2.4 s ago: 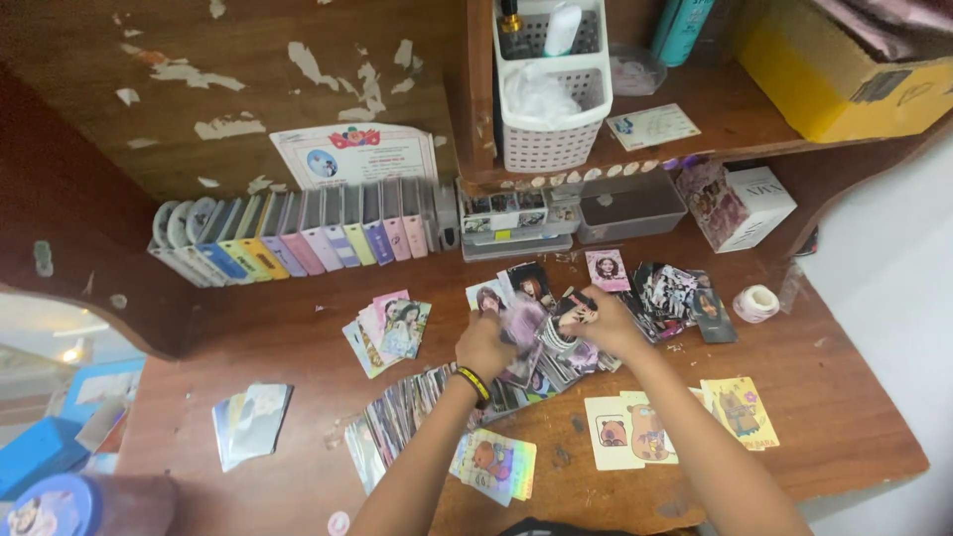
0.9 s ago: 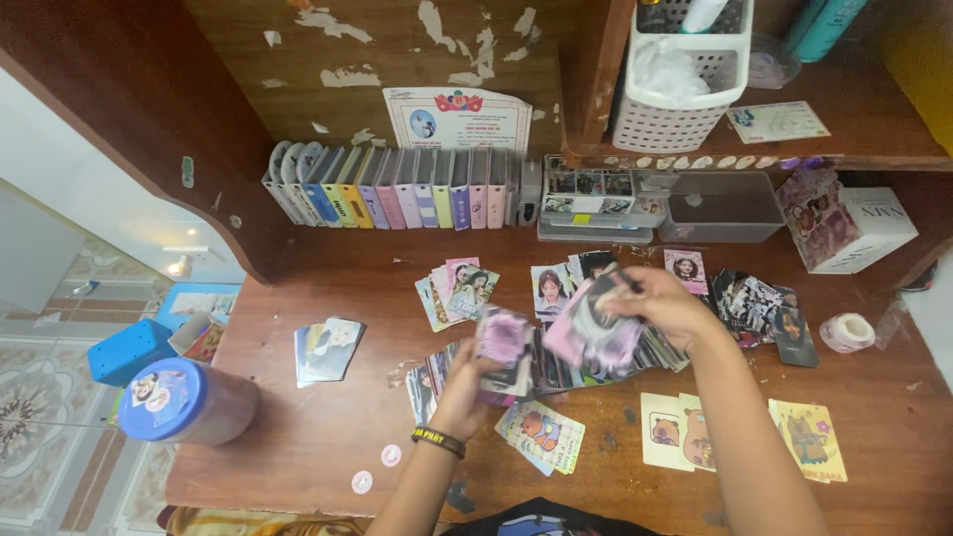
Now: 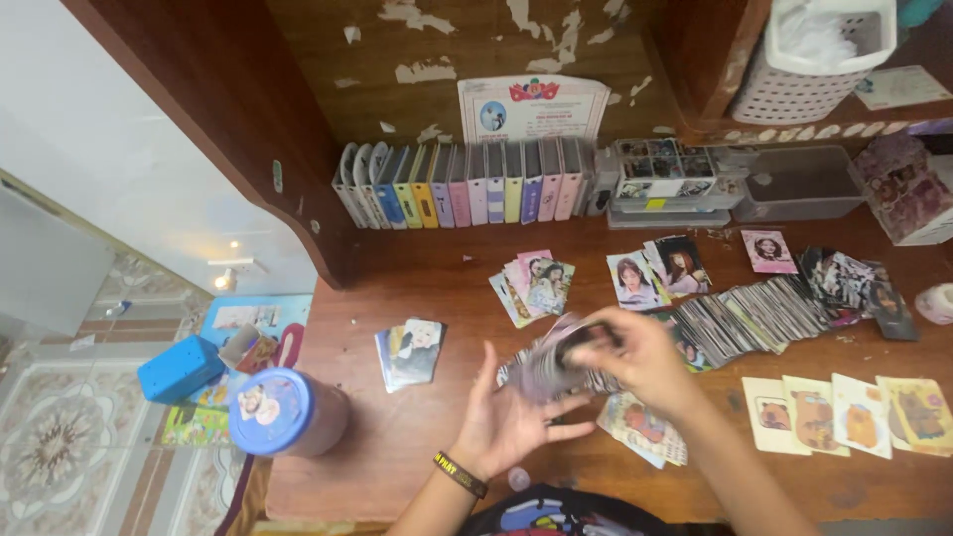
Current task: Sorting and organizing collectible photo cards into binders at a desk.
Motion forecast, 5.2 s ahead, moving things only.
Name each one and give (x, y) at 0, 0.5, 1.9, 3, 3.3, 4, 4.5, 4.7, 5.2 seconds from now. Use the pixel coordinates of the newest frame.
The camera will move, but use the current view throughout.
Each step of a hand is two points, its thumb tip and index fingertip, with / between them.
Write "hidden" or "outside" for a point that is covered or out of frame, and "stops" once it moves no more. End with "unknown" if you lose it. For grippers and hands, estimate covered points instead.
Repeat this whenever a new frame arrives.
handful of photo cards: (558, 362) (473, 366) (473, 371) (465, 376) (472, 377) (473, 383) stops
left hand: (496, 348)/(562, 354) (472, 335)/(505, 333) (450, 387)/(447, 362) (455, 382)/(457, 362) (441, 380)/(451, 363) (458, 378)/(455, 364) (455, 388)/(462, 373) (465, 389)/(462, 374) (449, 383)/(456, 376)
right hand: (572, 365)/(570, 342) (505, 413)/(515, 364) (511, 357)/(514, 339) (493, 352)/(489, 343) (513, 359)/(508, 340) (506, 380)/(504, 358) (511, 378)/(508, 358) (503, 388)/(503, 372) (492, 395)/(493, 377)

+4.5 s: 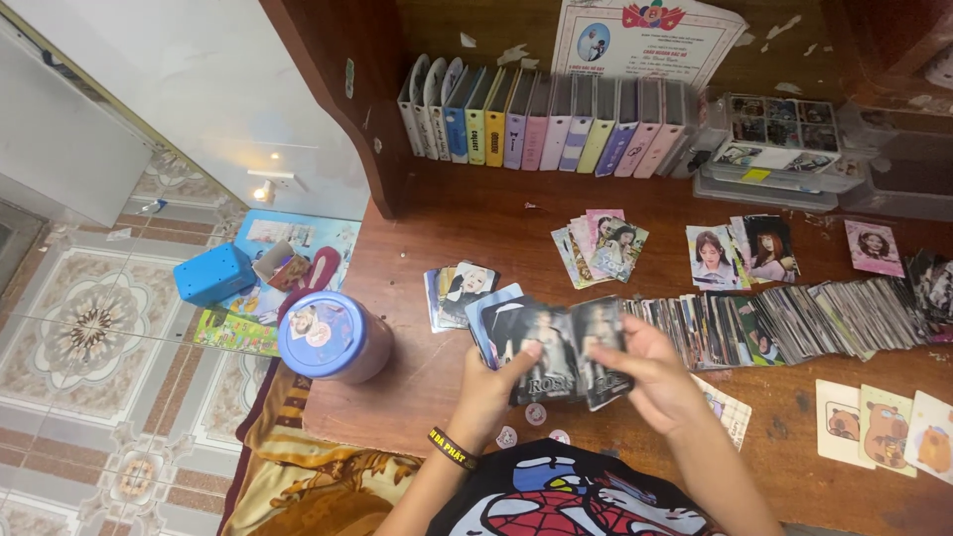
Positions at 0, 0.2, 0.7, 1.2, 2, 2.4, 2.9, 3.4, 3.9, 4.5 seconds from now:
handful of photo cards: (551, 353) (549, 349) (541, 351) (548, 341) (535, 358) (559, 343) (554, 341) (529, 324) (550, 338) (566, 329)
left hand: (533, 348)/(539, 333) (542, 350)/(538, 334) (522, 340)/(527, 333) (513, 334)/(519, 328) (531, 361)/(535, 340) (542, 343)/(569, 332) (552, 346)/(544, 299) (534, 329)/(532, 294) (548, 341)/(542, 311) (532, 336)/(528, 312)
right hand: (592, 347)/(588, 325) (578, 355)/(577, 338) (565, 361)/(565, 342) (596, 338)/(593, 323) (612, 386)/(616, 377) (577, 337)/(583, 314) (582, 330)/(591, 306) (562, 335)/(567, 286) (585, 337)/(577, 326) (614, 320)/(613, 305)

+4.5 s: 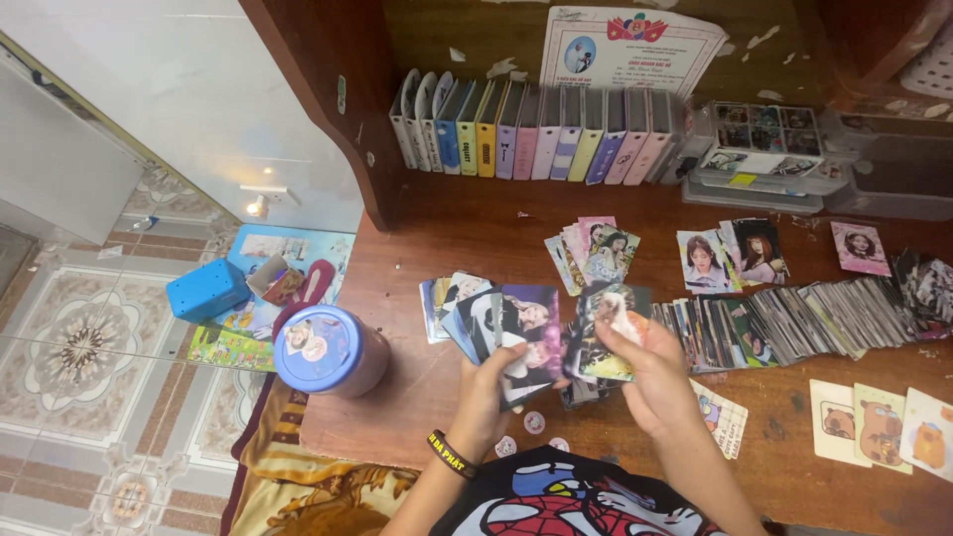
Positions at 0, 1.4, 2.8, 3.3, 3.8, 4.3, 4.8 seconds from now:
handful of photo cards: (557, 339) (522, 355) (552, 351) (555, 345) (560, 340) (559, 327) (540, 340)
left hand: (523, 348)/(518, 324) (508, 308)/(530, 283) (518, 327)/(523, 317) (547, 342)/(527, 307) (531, 347)/(525, 339) (492, 320)/(512, 313) (506, 329)/(530, 314)
right hand: (604, 328)/(603, 314) (550, 433)/(534, 399) (578, 358)/(579, 335) (584, 355)/(586, 339) (603, 345)/(600, 329) (602, 341)/(600, 330) (549, 356)/(549, 339)

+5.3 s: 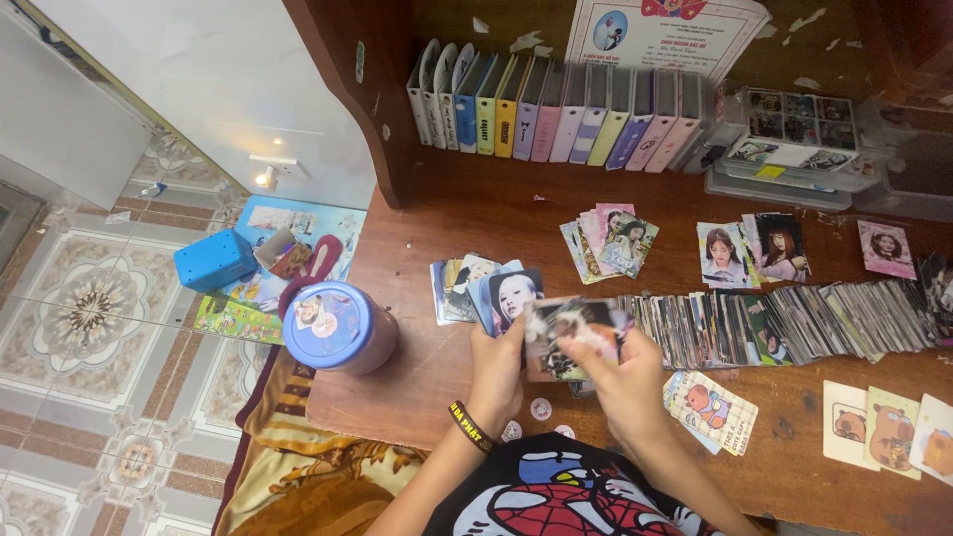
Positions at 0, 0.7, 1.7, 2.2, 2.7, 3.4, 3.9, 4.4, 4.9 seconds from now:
handful of photo cards: (554, 328) (562, 324) (564, 329) (571, 334) (580, 336) (584, 345) (572, 342) (585, 338) (576, 345)
left hand: (529, 311)/(532, 305) (544, 334)/(528, 311) (543, 332)/(540, 316) (552, 337)/(549, 320) (558, 336)/(560, 328) (564, 337)/(563, 337) (535, 317)/(557, 312) (525, 329)/(545, 322) (533, 323)/(530, 319)
right hand: (569, 345)/(574, 327) (607, 326)/(605, 310) (599, 332)/(599, 320) (598, 340)/(601, 324) (605, 342)/(603, 321) (606, 356)/(603, 336) (575, 362)/(576, 347) (618, 332)/(610, 315) (600, 346)/(597, 330)

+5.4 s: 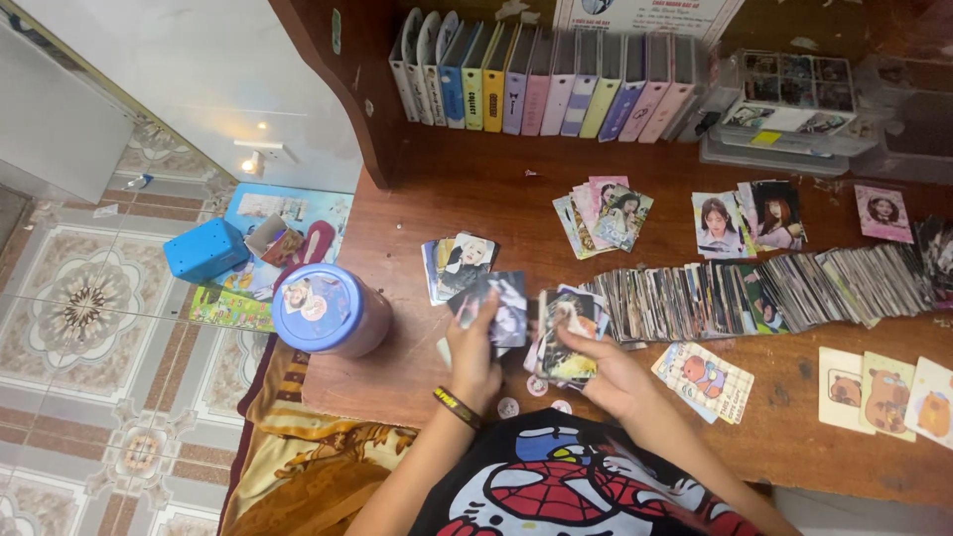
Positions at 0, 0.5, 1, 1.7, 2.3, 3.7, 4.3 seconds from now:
handful of photo cards: (536, 328) (501, 372) (447, 360) (463, 338) (507, 295) (524, 290) (509, 341)
left hand: (495, 298)/(493, 291) (399, 401)/(405, 397) (400, 387)/(410, 381) (410, 353)/(426, 346) (459, 294)/(447, 280) (474, 287)/(471, 272) (505, 326)/(531, 315)
right hand: (560, 333)/(551, 322) (507, 371)/(502, 360) (454, 352)/(456, 339) (474, 325)/(469, 313) (538, 293)/(541, 271) (556, 290)/(555, 278) (500, 356)/(545, 258)

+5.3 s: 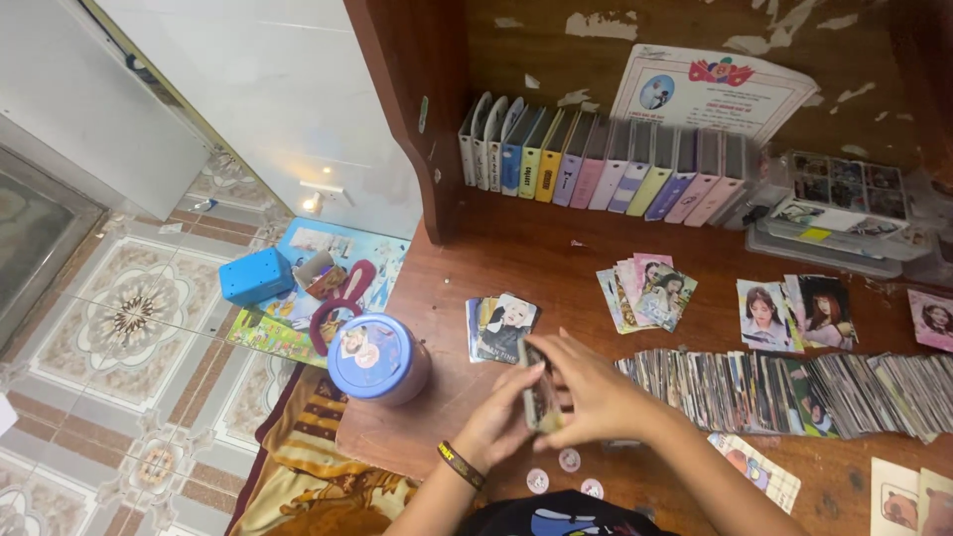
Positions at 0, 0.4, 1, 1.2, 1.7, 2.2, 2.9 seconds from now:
handful of photo cards: (539, 387) (494, 329) (501, 346) (521, 375) (557, 385) (536, 382) (518, 381)
small pile of blue-toned photo cards: (502, 329) (502, 329) (494, 351) (521, 388) (579, 405) (569, 385) (566, 366)
left hand: (538, 365)/(559, 361) (496, 345)/(462, 331) (500, 356)/(489, 341) (505, 354)/(532, 352) (534, 355)/(570, 357) (512, 366)/(540, 364) (507, 355)/(541, 354)
right hand: (542, 457)/(525, 339) (507, 367)/(502, 294) (509, 390)/(505, 308) (529, 435)/(513, 336) (572, 443)/(547, 331) (541, 443)/(520, 330) (681, 282)/(677, 273)

